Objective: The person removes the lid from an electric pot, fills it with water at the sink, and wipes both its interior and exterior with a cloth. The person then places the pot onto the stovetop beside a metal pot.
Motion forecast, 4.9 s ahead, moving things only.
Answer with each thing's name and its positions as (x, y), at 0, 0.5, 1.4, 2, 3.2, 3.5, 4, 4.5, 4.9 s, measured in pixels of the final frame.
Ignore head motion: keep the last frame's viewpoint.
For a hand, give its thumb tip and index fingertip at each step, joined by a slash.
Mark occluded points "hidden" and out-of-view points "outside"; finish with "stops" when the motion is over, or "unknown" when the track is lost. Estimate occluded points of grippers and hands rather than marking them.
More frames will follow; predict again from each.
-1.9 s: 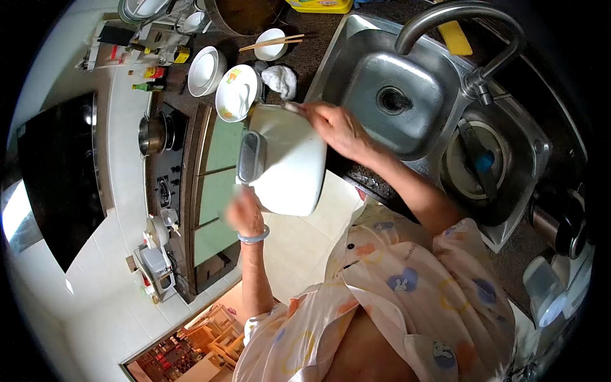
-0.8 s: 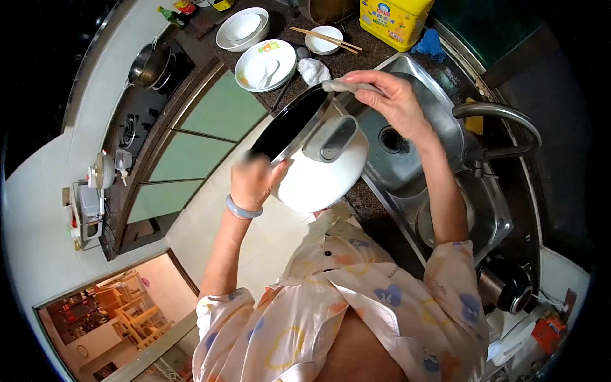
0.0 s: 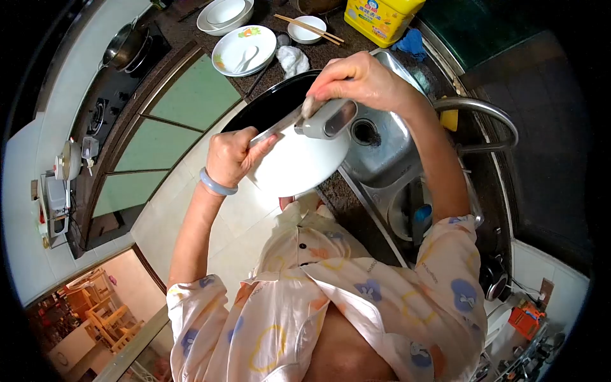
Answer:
white pot with black interior: (291, 143) (289, 135) (289, 125) (294, 122) (266, 112) (267, 112) (266, 115) (273, 117) (284, 119)
small gray dishcloth: (309, 107) (334, 110) (296, 141) (271, 113) hidden hidden (315, 134) (318, 121) (324, 141)
left hand: (276, 140)/(250, 148) (262, 118)/(246, 127) (260, 114)/(243, 125) (248, 108)/(247, 121) (220, 95)/(221, 115) (225, 92)/(225, 115) (226, 97)/(228, 116) (239, 95)/(234, 117) (252, 91)/(243, 115)
right hand: (321, 96)/(316, 95) (328, 128)/(328, 117) (311, 155)/(309, 145) (278, 139)/(272, 126) (331, 79)/(317, 76) (316, 108)/(301, 105) (311, 163)/(327, 133) (321, 111)/(334, 102) (326, 132)/(342, 118)

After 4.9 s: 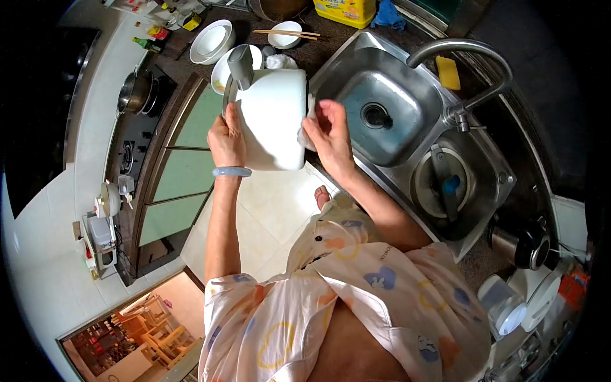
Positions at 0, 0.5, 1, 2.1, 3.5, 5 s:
white pot with black interior: (269, 119) (276, 117) (281, 118) (284, 101) (311, 105) (365, 108)
small gray dishcloth: (307, 129) (313, 118) (319, 104) (274, 104) hidden hidden
left hand: (232, 105)/(235, 126) (241, 101)/(240, 123) (245, 97)/(243, 120) (244, 68)/(262, 78) (370, 92)/(355, 99) (315, 113)/(317, 114)
right hand: (305, 120)/(319, 104) (312, 110)/(328, 95) (316, 96)/(332, 82) (273, 137)/(265, 116) (365, 80)/(362, 73) (475, 110)/(467, 112)

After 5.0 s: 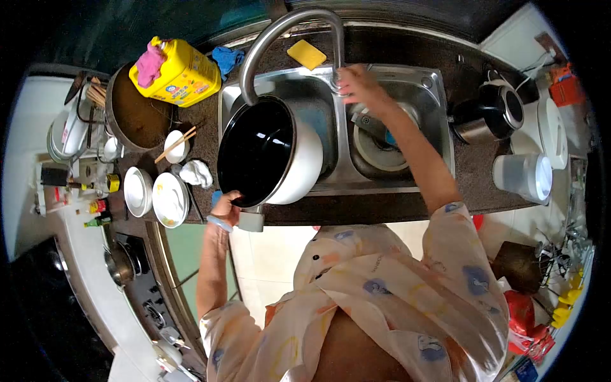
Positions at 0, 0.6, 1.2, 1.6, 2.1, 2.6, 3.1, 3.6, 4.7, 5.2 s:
white pot with black interior: (268, 153) (265, 137) (278, 132) (283, 138) (265, 127) (277, 140) (270, 148) (270, 151) (279, 168) (311, 171)
left hand: (238, 192)/(240, 191) (262, 175)/(288, 165) (279, 165)/(293, 161) (273, 167)/(284, 163) (242, 164)/(243, 168) (241, 168)/(241, 172) (233, 175)/(234, 173) (232, 175)/(232, 165) (246, 190)/(252, 191) (282, 184)/(296, 190)
right hand: (339, 69)/(339, 74) (364, 65)/(359, 73) (333, 87)/(332, 83) (247, 101)/(247, 99) (299, 89)/(300, 97) (371, 93)/(372, 92) (352, 79)/(363, 79) (342, 90)/(356, 72) (302, 188)/(305, 178) (260, 168)/(271, 148)

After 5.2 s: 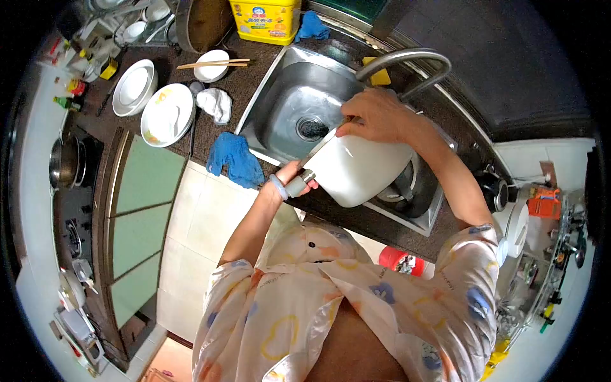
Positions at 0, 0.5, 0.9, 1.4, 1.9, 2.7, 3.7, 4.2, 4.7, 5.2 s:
white pot with black interior: (361, 162) (349, 161) (354, 163) (272, 207) (103, 273) (75, 284) (44, 231) (43, 177) (50, 164) (51, 165)
stainless steel pot: (64, 162) (64, 162) (64, 162) (64, 162) (64, 162) (63, 164) (60, 144) (79, 135) (89, 147) (87, 155)
left hand: (308, 160)/(318, 173) (319, 170)/(333, 180) (323, 180)/(335, 188) (246, 215)/(274, 228) (136, 293)/(138, 288) (96, 303)/(98, 300) (55, 260)/(55, 256) (47, 203)/(47, 202) (51, 188)/(52, 188) (52, 187)/(53, 188)
right hand: (343, 134)/(362, 124) (301, 131)/(319, 116) (296, 153)/(312, 131) (217, 242)/(226, 216) (116, 300)/(100, 287) (58, 159)/(68, 157) (59, 149)/(62, 151) (79, 143)/(85, 145) (89, 159)/(96, 161) (86, 164)/(92, 164)

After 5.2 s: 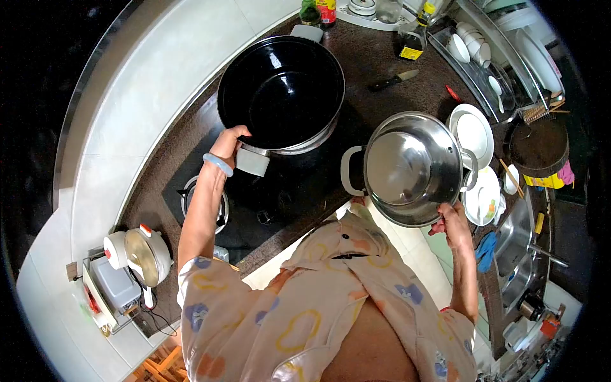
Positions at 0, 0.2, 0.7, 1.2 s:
stainless steel pot: (412, 169) (403, 169) (351, 191) (282, 245)
left hand: (248, 132)/(249, 133) (249, 130)/(249, 133) (202, 142)/(198, 144) (196, 307)/(193, 299)
right hand: (443, 204)/(441, 206) (436, 201)/(435, 202) (397, 201)/(396, 206) (322, 235)/(321, 234)

